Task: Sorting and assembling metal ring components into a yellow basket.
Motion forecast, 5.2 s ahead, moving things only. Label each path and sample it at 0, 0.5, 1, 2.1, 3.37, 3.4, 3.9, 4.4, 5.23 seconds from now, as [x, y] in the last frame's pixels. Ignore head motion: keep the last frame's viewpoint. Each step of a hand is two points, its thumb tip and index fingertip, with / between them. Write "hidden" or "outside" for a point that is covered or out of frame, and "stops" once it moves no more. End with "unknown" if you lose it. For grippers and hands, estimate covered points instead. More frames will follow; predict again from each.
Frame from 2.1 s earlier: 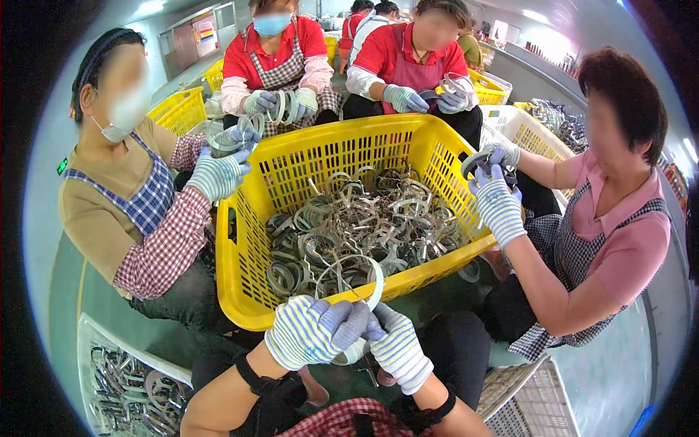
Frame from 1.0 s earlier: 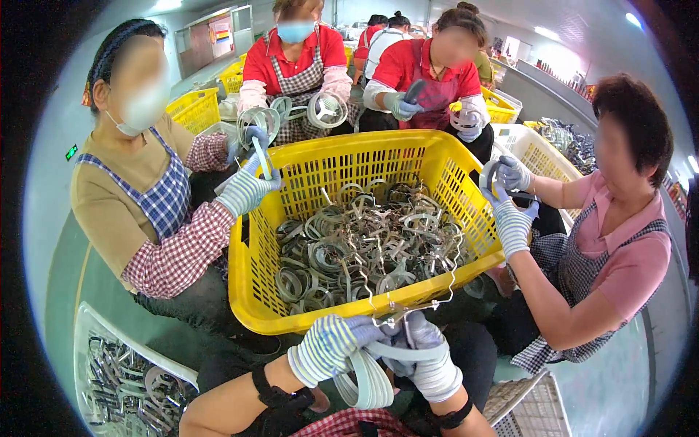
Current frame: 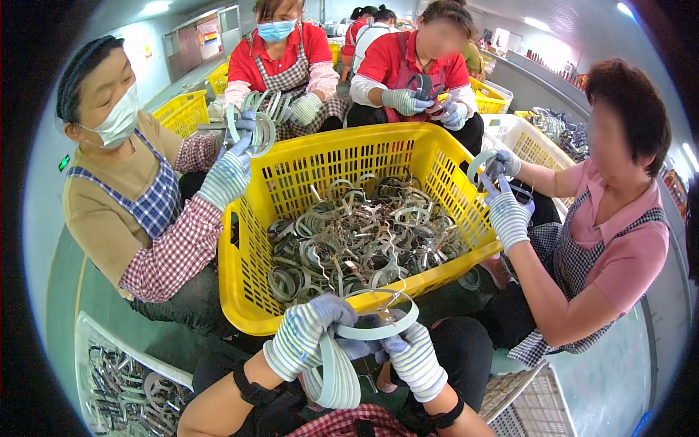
stack of pale metal rings: [332, 371] [352, 372] [346, 357] [340, 373] [352, 342] [348, 342] [340, 352] [325, 346] [328, 359]
three-pronged wavy wire rack: [377, 300] [358, 300] [369, 311] [366, 305] [391, 296] [391, 296] [395, 293] [388, 299] [405, 351]
pale metal ring: [376, 315] [366, 308] [366, 308] [379, 309] [383, 302] [383, 302] [394, 297] [385, 306] [398, 351]
left hand: [355, 339]/[349, 322] [357, 331]/[354, 318] [347, 318]/[341, 301] [355, 336]/[363, 315] [352, 308]/[352, 278] [349, 304]/[351, 277] [350, 309]/[350, 277] [330, 291]/[336, 287] [345, 308]/[351, 290]
right hand: [380, 329]/[371, 322] [369, 323]/[375, 311] [367, 322]/[366, 319] [366, 324]/[361, 312] [384, 315]/[372, 306] [383, 315]/[372, 307] [391, 316]/[381, 319] [386, 328]/[371, 330] [353, 376]/[344, 355]

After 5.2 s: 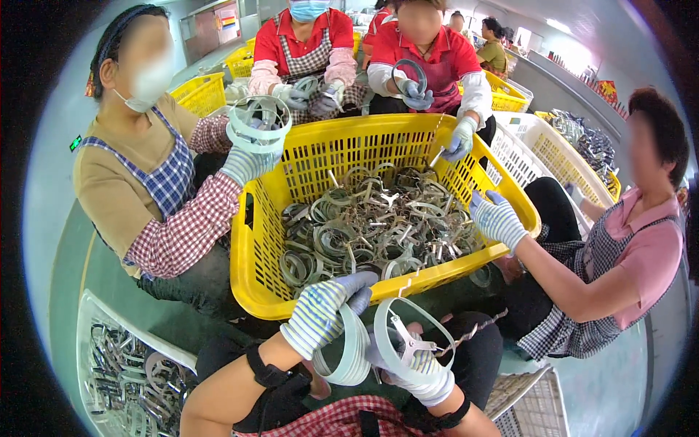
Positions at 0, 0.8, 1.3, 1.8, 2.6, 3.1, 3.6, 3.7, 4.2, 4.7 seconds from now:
stack of pale metal rings: [343, 345] [358, 339] [336, 353] [265, 317] [291, 322] [329, 314] [362, 316] [366, 313] [365, 296] [358, 319]
three-pronged wavy wire rack: [421, 341] [445, 305] [461, 300] [377, 308] [395, 294] [412, 287] [409, 288] [411, 284] [419, 263] [411, 282]
pale metal ring: [414, 340] [442, 304] [468, 293] [380, 308] [407, 294] [414, 291] [413, 290] [414, 285] [420, 266] [414, 286]
pale metal ring: hidden [386, 332] [400, 303] [343, 255] [355, 255] [401, 254] [403, 262] [406, 262] [409, 242] [402, 258]
left hand: [364, 293]/[371, 275] [368, 311]/[386, 296] [362, 335]/[376, 321] [307, 256]/[321, 256] [321, 293]/[324, 275] [331, 273]/[338, 245] [363, 286]/[369, 270] [369, 289]/[377, 269] [370, 264]/[372, 231] [371, 291]/[366, 263]
right hand: [366, 363]/[359, 341] [408, 316]/[396, 322] [440, 290]/[433, 292] [388, 328]/[392, 303] [416, 306]/[413, 293] [434, 297]/[411, 312] [430, 290]/[417, 313] [431, 288]/[415, 303] [428, 275]/[418, 282] [424, 291]/[409, 299]

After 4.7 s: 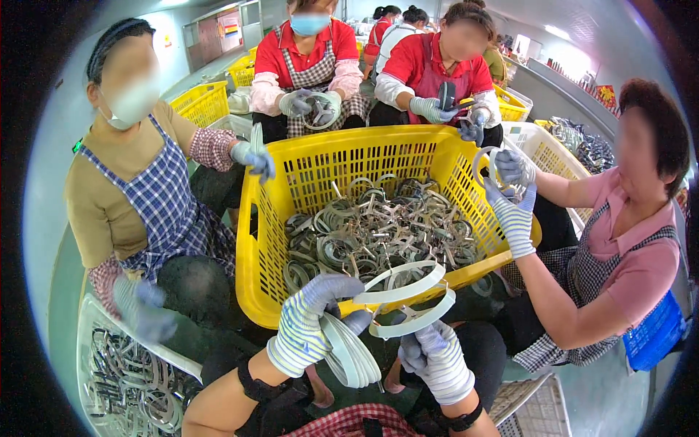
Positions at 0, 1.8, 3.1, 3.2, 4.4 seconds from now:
stack of pale metal rings: [349, 350] [283, 341] [300, 356] [301, 357] [185, 435]
three-pronged wavy wire rack: [410, 308] [444, 325] [397, 319] [396, 319] hidden
pale metal ring: [413, 312] [440, 330] [402, 322] [401, 323] hidden
pale metal ring: [400, 282] [445, 299] [383, 301] [382, 302] hidden
pale metal ring: hidden [345, 262] [362, 280] [362, 280] hidden
left hand: [365, 319]/[359, 288] [305, 267]/[313, 274] [328, 321]/[342, 286] [330, 323]/[345, 288] [173, 414]/[156, 393]
right hand: [424, 318]/[407, 326] [410, 338]/[417, 321] [399, 337]/[400, 315] [399, 337]/[399, 315] [453, 335]/[417, 316]

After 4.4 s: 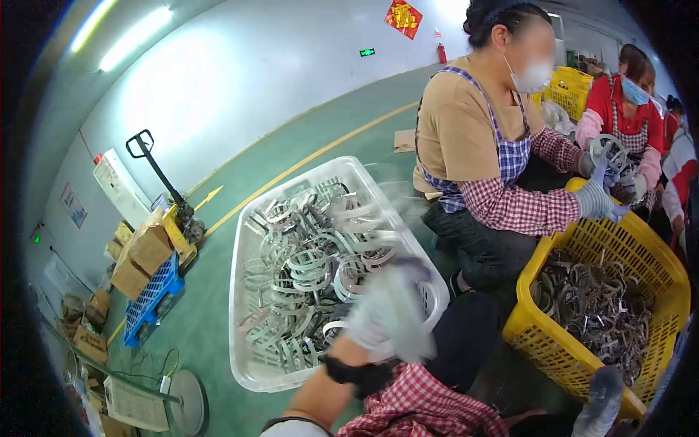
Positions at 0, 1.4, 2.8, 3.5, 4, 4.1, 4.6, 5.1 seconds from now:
stack of pale metal rings: [407, 322] hidden [606, 277] hidden hidden hidden hidden [566, 307]
left hand: [418, 304]/[426, 281] [562, 312]/[563, 319] [613, 266]/[609, 291] [648, 319]/[640, 339] [638, 344]/[629, 360] [636, 343]/[627, 359] [631, 306]/[626, 318] [585, 274]/[584, 290]

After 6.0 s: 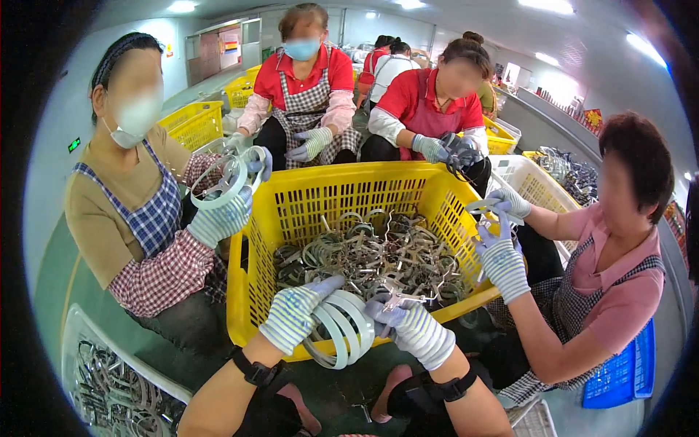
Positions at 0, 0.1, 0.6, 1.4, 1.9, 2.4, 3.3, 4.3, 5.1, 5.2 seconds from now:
stack of pale metal rings: [339, 329] [339, 326] [322, 340] [266, 322] [306, 333] [313, 318] [340, 345] [334, 340] [329, 339] [326, 337]
three-pronged wavy wire rack: [400, 290] [403, 285] [406, 280] [371, 282] [391, 283] [371, 279] [369, 281] [370, 279] [360, 280] [367, 277]
pale metal ring: hidden [354, 317] [373, 283] [327, 266] [349, 257] [363, 244] [361, 267] [365, 267] [361, 280] [369, 274]
left hand: [326, 299]/[339, 284] [324, 299]/[342, 276] [339, 312]/[342, 299] [303, 271]/[315, 266] [332, 297]/[335, 274] [314, 275]/[315, 240] [353, 322]/[342, 284] [344, 316]/[333, 276] [336, 310]/[327, 284] [334, 307]/[322, 274]
right hand: [372, 305]/[369, 313] [381, 294]/[373, 301] [409, 274]/[405, 274] [391, 302]/[387, 283] [410, 291]/[405, 264] [379, 301]/[368, 307] [377, 296]/[372, 299] [378, 292]/[369, 299] [368, 302]/[356, 314] [375, 297]/[362, 310]

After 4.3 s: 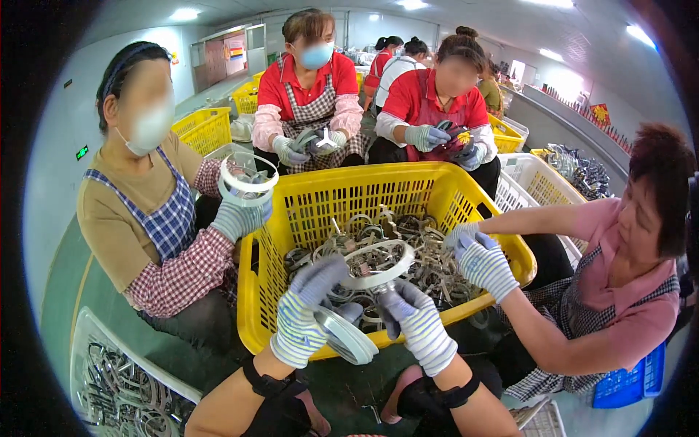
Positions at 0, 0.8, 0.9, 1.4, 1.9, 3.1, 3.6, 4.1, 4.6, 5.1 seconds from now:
stack of pale metal rings: [345, 334] [340, 334] [337, 332] [335, 329] [342, 335] [274, 284] [320, 328] [331, 367] [328, 339] [325, 337]
three-pronged wavy wire rack: [379, 275] [369, 276] [376, 274] [373, 279] [390, 295] [397, 280] [391, 287] [388, 292] [396, 282] [395, 283]
pale metal ring: [375, 264] [370, 276] [378, 271] [368, 275] [391, 296] [402, 280] [397, 289] [395, 294] [405, 287] [404, 287]
pale metal ring: hidden hidden hidden hidden hidden [328, 238] [362, 265] [365, 279] [366, 269] [363, 270]
left hand: [355, 311]/[344, 273] [347, 306]/[338, 281] [345, 303]/[333, 271] [339, 302]/[338, 273] [340, 300]/[344, 275] [298, 239]/[311, 237] [335, 286]/[346, 276] [343, 349]/[363, 296] [318, 314]/[344, 277] [316, 315]/[345, 280]
right hand: [387, 288]/[378, 295] [377, 298]/[367, 310] [384, 292]/[371, 305] [396, 294]/[363, 320] [368, 319]/[366, 292] [398, 296]/[398, 270] [399, 302]/[399, 287] [398, 309]/[398, 293] [404, 300]/[405, 283] [408, 301]/[404, 279]

